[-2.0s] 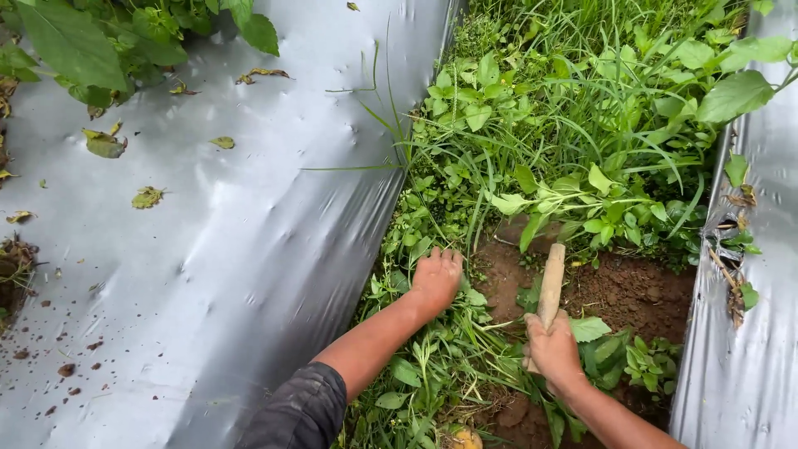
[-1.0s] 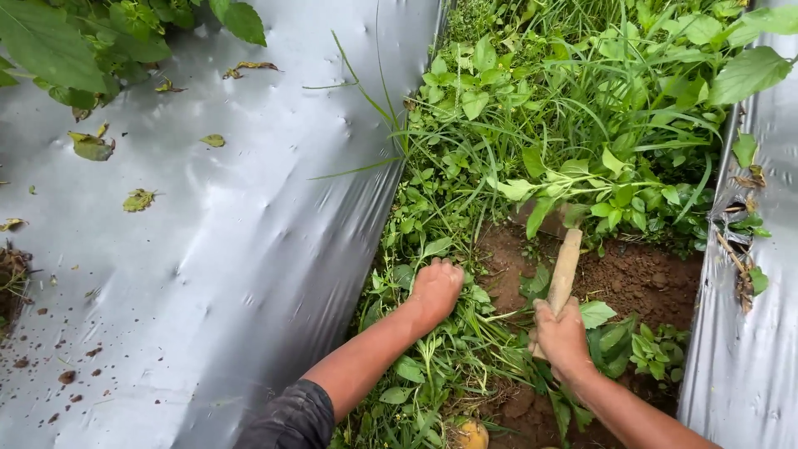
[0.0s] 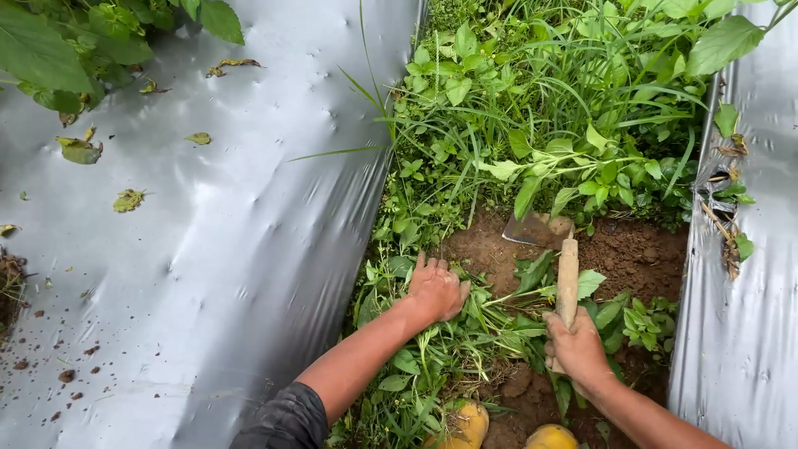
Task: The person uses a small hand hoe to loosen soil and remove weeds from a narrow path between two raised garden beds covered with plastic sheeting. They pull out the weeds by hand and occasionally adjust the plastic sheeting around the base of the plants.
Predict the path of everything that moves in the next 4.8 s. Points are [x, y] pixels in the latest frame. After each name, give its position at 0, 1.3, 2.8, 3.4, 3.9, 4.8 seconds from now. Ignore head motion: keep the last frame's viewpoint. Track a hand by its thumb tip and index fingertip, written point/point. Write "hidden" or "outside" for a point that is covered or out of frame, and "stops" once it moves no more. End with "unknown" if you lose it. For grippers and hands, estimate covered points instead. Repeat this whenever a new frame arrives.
small hand hoe with wooden handle: [567, 279] [540, 269] [538, 264] [511, 220] [504, 211] [495, 225]
bunch of leafy green weeds: [455, 337] [439, 331] [438, 343] stops
left hand: [472, 289]/[456, 271] [446, 325]/[469, 287] [444, 238]/[453, 227] [444, 236]/[443, 236] [439, 232]/[444, 230] [428, 214]/[462, 202]
right hand: [548, 319]/[552, 313] [527, 306]/[532, 297] [530, 301]/[543, 289] [501, 251]/[517, 251] [492, 244]/[503, 249] [496, 262]/[500, 249]

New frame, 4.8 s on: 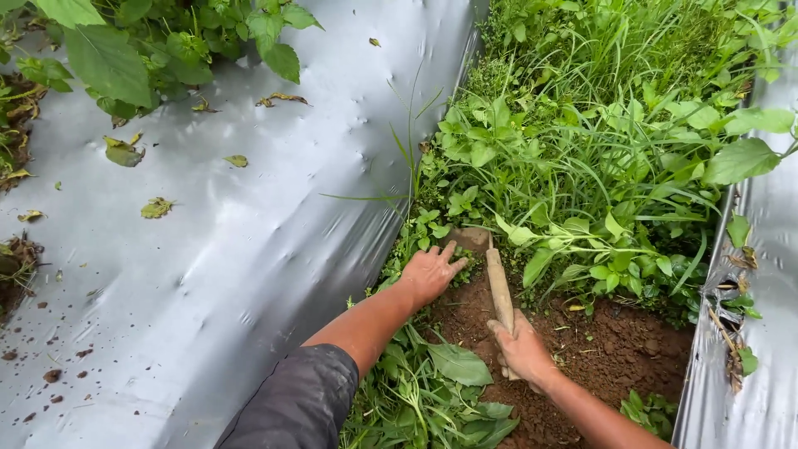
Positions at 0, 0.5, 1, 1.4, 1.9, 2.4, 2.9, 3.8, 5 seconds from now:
small hand hoe with wooden handle: [499, 287] [497, 282] [499, 287] [498, 290] [516, 293] [496, 299] [504, 292] [509, 304] [479, 319]
bunch of leafy green weeds: [430, 397] [430, 397] [430, 397] [430, 397] [430, 397] [430, 397] [430, 397] [414, 400] [409, 400]
left hand: [434, 264]/[469, 258] [420, 289]/[453, 273] [425, 296]/[444, 294] [427, 296]/[441, 299] [429, 300]/[436, 305] [426, 300]/[432, 304] [423, 300]/[430, 305] [402, 332]/[416, 334] [401, 300]/[423, 278]
right hand: [495, 325]/[500, 312] [493, 319]/[498, 311] [496, 320]/[498, 315] [493, 332]/[497, 323] [508, 325]/[517, 318] [489, 338]/[495, 325] [493, 324]/[498, 317] [493, 341]/[497, 336] [474, 367]/[485, 345]

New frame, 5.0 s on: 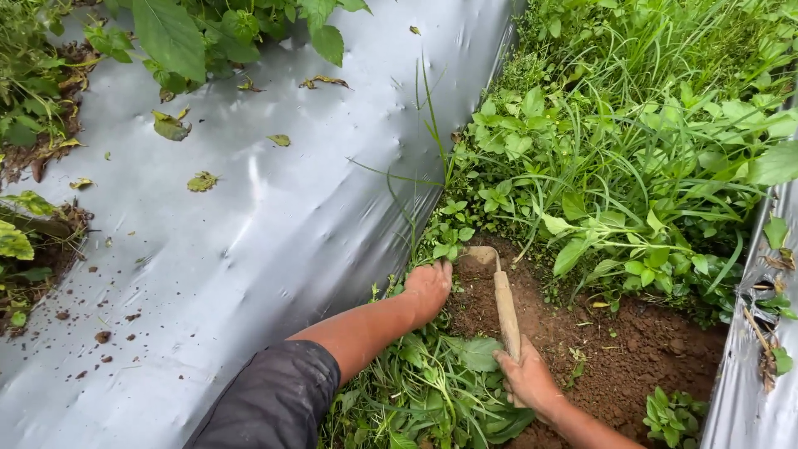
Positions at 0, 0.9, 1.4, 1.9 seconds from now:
small hand hoe with wooden handle: [505, 309] [501, 296] [511, 292] [494, 307]
left hand: [428, 287]/[451, 266] [438, 272]/[455, 247] [432, 311]/[430, 312] [425, 316]/[450, 305]
right hand: [500, 356]/[510, 335] [492, 340]/[503, 322] [503, 333]/[511, 317] [493, 357]/[507, 334]

